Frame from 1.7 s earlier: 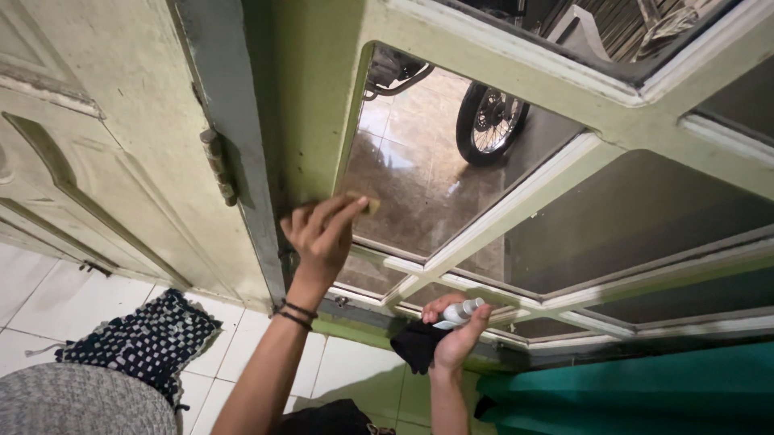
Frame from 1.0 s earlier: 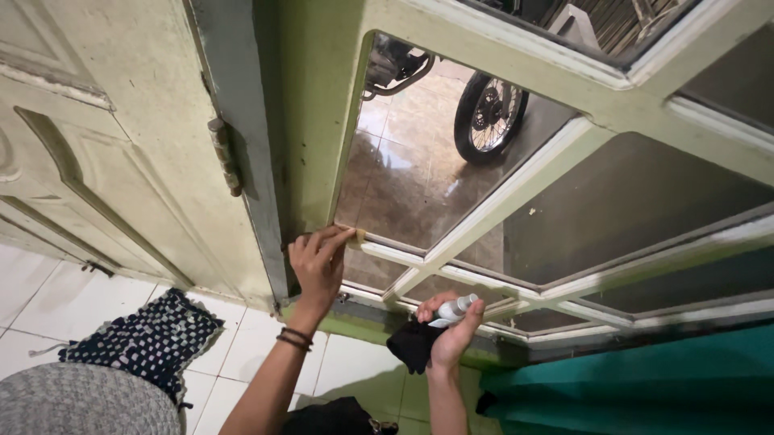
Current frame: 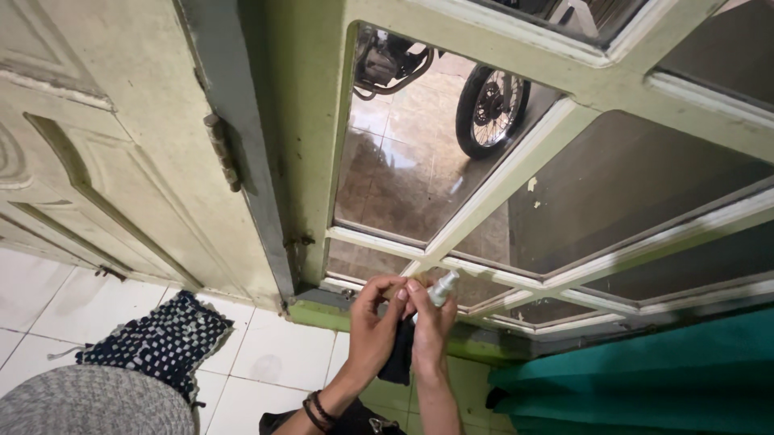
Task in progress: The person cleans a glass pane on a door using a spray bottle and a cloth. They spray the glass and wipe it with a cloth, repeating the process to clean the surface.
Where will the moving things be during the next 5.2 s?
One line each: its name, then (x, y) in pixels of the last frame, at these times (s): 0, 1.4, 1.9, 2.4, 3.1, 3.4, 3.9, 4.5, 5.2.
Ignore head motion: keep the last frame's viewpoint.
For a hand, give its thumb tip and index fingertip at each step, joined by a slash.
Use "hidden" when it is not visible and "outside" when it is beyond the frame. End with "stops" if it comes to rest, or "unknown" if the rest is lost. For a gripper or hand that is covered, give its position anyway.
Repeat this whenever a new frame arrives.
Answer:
small white spray bottle: (438, 291) (412, 300) (428, 282) (419, 274) (327, 270) (299, 234) (313, 183) (312, 186) (298, 189)
black cloth: (398, 354) (374, 259) (402, 253) (404, 243) (428, 239) (459, 185) (485, 140) (426, 121) (411, 141)
small yellow-brown sponge: hidden (381, 295) (404, 268) (409, 260) (340, 251) (312, 217) hidden hidden hidden
left hand: (406, 292)/(406, 280) (355, 253)/(372, 252) (393, 294)/(384, 268) (401, 299)/(398, 254) (342, 277)/(341, 253) (313, 249)/(306, 224) (328, 195)/(316, 173) (325, 200)/(318, 187) (311, 202)/(301, 174)
right hand: (414, 282)/(413, 284) (390, 304)/(393, 280) (404, 274)/(404, 274) (409, 270)/(406, 250) (430, 254)/(442, 237) (460, 191)/(483, 171) (473, 149)/(473, 128) (357, 159)/(414, 118) (359, 170)/(404, 125)

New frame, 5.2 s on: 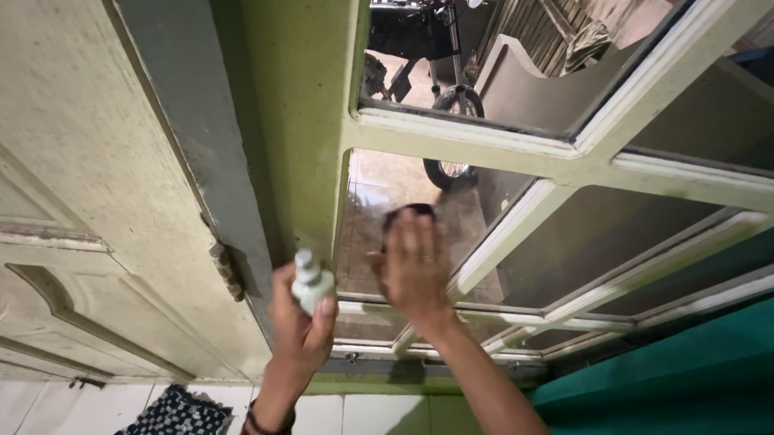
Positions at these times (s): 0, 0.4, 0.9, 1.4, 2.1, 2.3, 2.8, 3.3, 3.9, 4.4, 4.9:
small white spray bottle: (312, 285) (292, 285) (286, 291) (293, 285) (300, 280) (288, 289) (280, 287) (281, 290) (343, 294) (339, 320) (341, 318)
black cloth: (409, 219) (414, 205) (379, 203) (425, 212) (411, 190) (371, 247) (382, 240) (429, 211) (415, 302) (414, 337) (406, 348)
left hand: (327, 296)/(311, 268) (313, 297)/(285, 259) (309, 301)/(290, 260) (313, 296)/(294, 261) (318, 293)/(297, 259) (308, 304)/(289, 261) (296, 299)/(281, 261) (298, 302)/(280, 266) (383, 316)/(366, 276) (389, 326)/(362, 315) (387, 335)/(362, 318)
right hand: (365, 252)/(401, 208) (365, 219)/(380, 215) (371, 214)/(372, 195) (408, 226)/(431, 203) (385, 234)/(394, 203) (354, 263)/(360, 233) (352, 254)/(382, 229) (413, 223)/(423, 201) (418, 288)/(427, 270) (444, 321)/(454, 303) (431, 349)/(423, 319)

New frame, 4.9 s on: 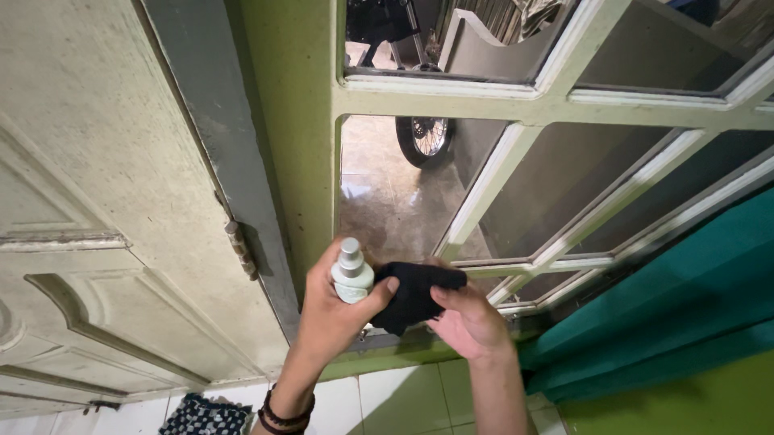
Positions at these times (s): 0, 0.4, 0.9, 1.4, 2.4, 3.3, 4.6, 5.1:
small white spray bottle: (352, 274) (293, 262) (284, 263) (284, 266) (286, 271) stops
black cloth: (414, 295) (487, 223) (463, 146) (470, 147) (431, 146) (369, 197) (382, 233) (395, 243)
left hand: (395, 283)/(371, 272) (338, 258)/(320, 248) (324, 254)/(300, 246) (328, 255)/(304, 248) stops
right hand: (436, 293)/(425, 271) (504, 240)/(502, 226) (383, 179)/(449, 137) (398, 181)/(460, 143) (374, 187)/(421, 139) (325, 242)/(348, 196) (342, 263)/(374, 227) (354, 262)/(388, 235)

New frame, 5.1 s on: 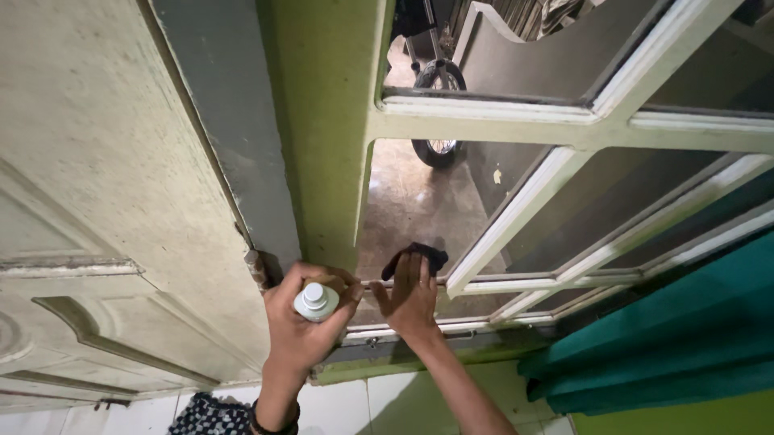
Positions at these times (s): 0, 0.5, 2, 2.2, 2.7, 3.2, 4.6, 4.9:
small white spray bottle: (316, 302) (319, 301) (334, 305) stops
black cloth: (415, 260) (453, 208) (453, 247) (441, 264) (450, 252) (483, 193) (470, 222) (457, 211)
left hand: (358, 291)/(335, 283) (360, 288)/(337, 279) (368, 299)/(351, 292) stops
right hand: (373, 280)/(408, 251) (404, 242)/(450, 200) (407, 266)/(458, 234) (399, 282)/(445, 252) (406, 267)/(455, 241) (423, 230)/(480, 195) (418, 248)/(472, 215) (399, 239)/(456, 201)

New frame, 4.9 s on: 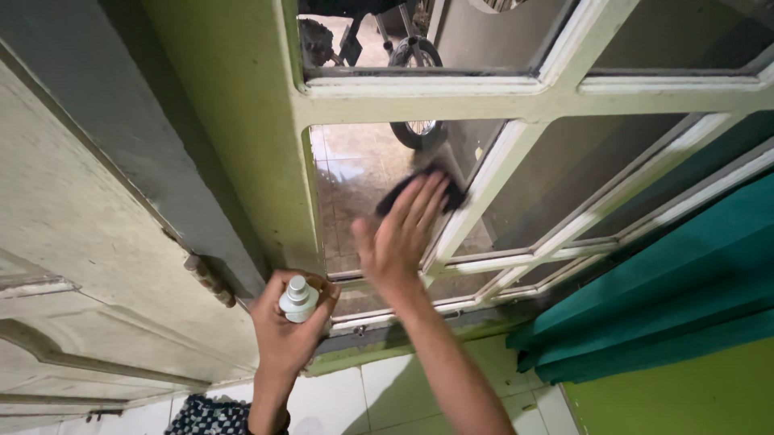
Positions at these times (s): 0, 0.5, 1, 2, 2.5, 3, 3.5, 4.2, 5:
black cloth: (421, 191) (441, 178) (390, 256) (446, 175) (408, 165) (353, 187) (355, 178) (346, 156) (390, 159)
right hand: (361, 225)/(420, 180) (378, 215)/(440, 171) (346, 275)/(386, 245) (384, 210)/(450, 169) (354, 217)/(396, 157) (305, 247)/(332, 179) (299, 242)/(341, 180) (286, 238)/(320, 152) (334, 209)/(374, 148)

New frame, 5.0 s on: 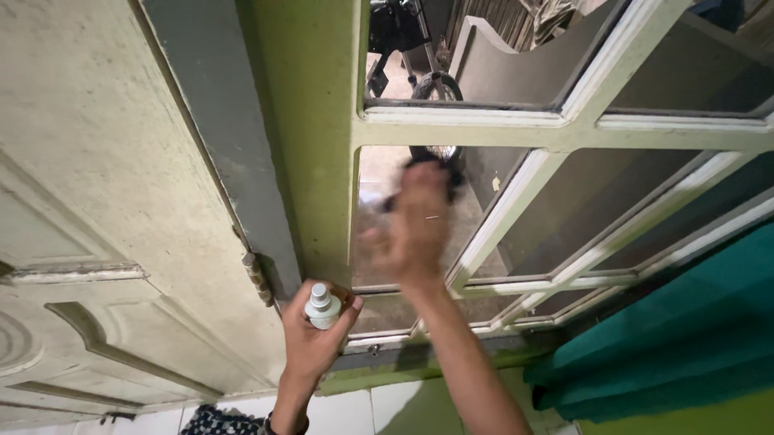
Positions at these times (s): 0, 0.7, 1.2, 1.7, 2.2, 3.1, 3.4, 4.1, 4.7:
small white spray bottle: (322, 307) (320, 309) (298, 322) (302, 313) (308, 313) stops
black cloth: (424, 179) (472, 175) (383, 202) (381, 232) (396, 183) (389, 259) (410, 235) (422, 247) (417, 278)
left hand: (358, 302)/(341, 300) (356, 303)/(339, 301) (342, 307)/(321, 302) (344, 301)/(323, 293) (348, 302)/(325, 297) stops
right hand: (371, 221)/(411, 168) (416, 223)/(464, 163) (338, 263)/(359, 202) (341, 276)/(365, 225) (346, 245)/(381, 191) (349, 293)/(375, 250) (395, 268)/(396, 219) (374, 264)/(414, 230) (379, 298)/(410, 274)

